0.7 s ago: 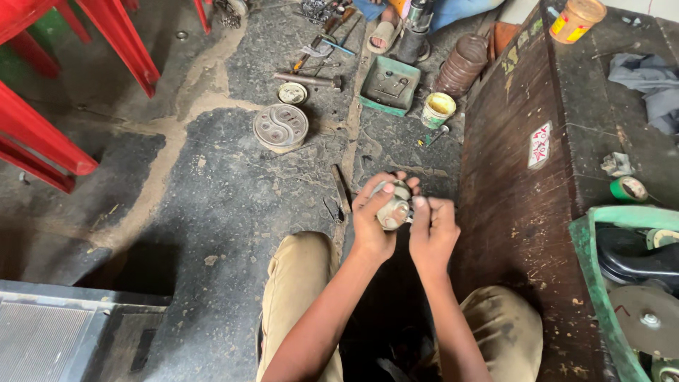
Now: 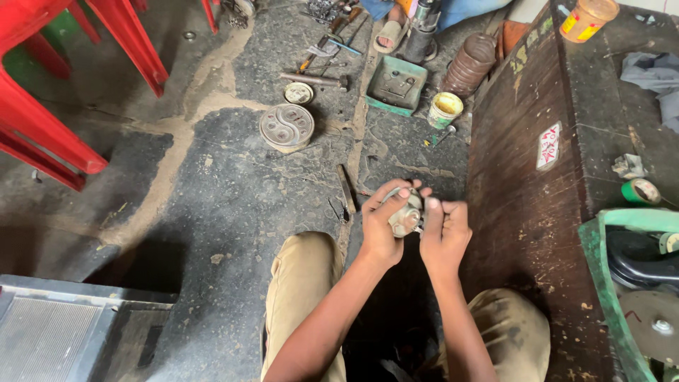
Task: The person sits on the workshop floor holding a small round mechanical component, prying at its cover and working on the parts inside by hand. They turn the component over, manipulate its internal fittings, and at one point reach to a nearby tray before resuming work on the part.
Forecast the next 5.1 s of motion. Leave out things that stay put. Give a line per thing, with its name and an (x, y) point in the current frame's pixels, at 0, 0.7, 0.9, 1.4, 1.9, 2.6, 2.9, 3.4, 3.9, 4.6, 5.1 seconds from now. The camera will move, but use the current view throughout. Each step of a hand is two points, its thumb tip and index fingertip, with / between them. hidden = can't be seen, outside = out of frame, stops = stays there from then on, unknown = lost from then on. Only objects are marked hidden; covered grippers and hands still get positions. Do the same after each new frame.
left hand: (403, 191)/(406, 186) (403, 189)/(405, 184) (401, 189)/(404, 184) (403, 188)/(409, 182) (400, 191)/(408, 183) (397, 198)/(403, 188) (398, 199)/(406, 192) (395, 202)/(400, 195) (394, 202)/(399, 194) (391, 203)/(396, 196) (388, 201)/(392, 196)
right hand: (431, 204)/(435, 213) (432, 201)/(434, 210) (428, 201)/(430, 211) (431, 200)/(434, 207) (429, 204)/(432, 212) (429, 212)/(435, 220) (447, 204)/(449, 210) (438, 210)/(440, 219) (430, 211)/(433, 222) (427, 209)/(429, 222) (422, 210)/(425, 224)

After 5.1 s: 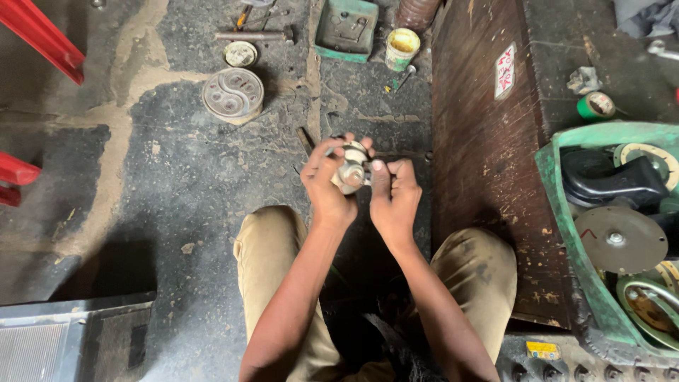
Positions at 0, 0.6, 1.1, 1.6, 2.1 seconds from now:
left hand: (342, 157)/(345, 151) (345, 156)/(349, 149) (348, 156)/(351, 148) (346, 152)/(349, 143) (355, 153)/(357, 144)
right hand: (379, 161)/(385, 174) (382, 158)/(387, 172) (384, 157)/(390, 170) (381, 155)/(386, 170) (388, 149)/(391, 162)

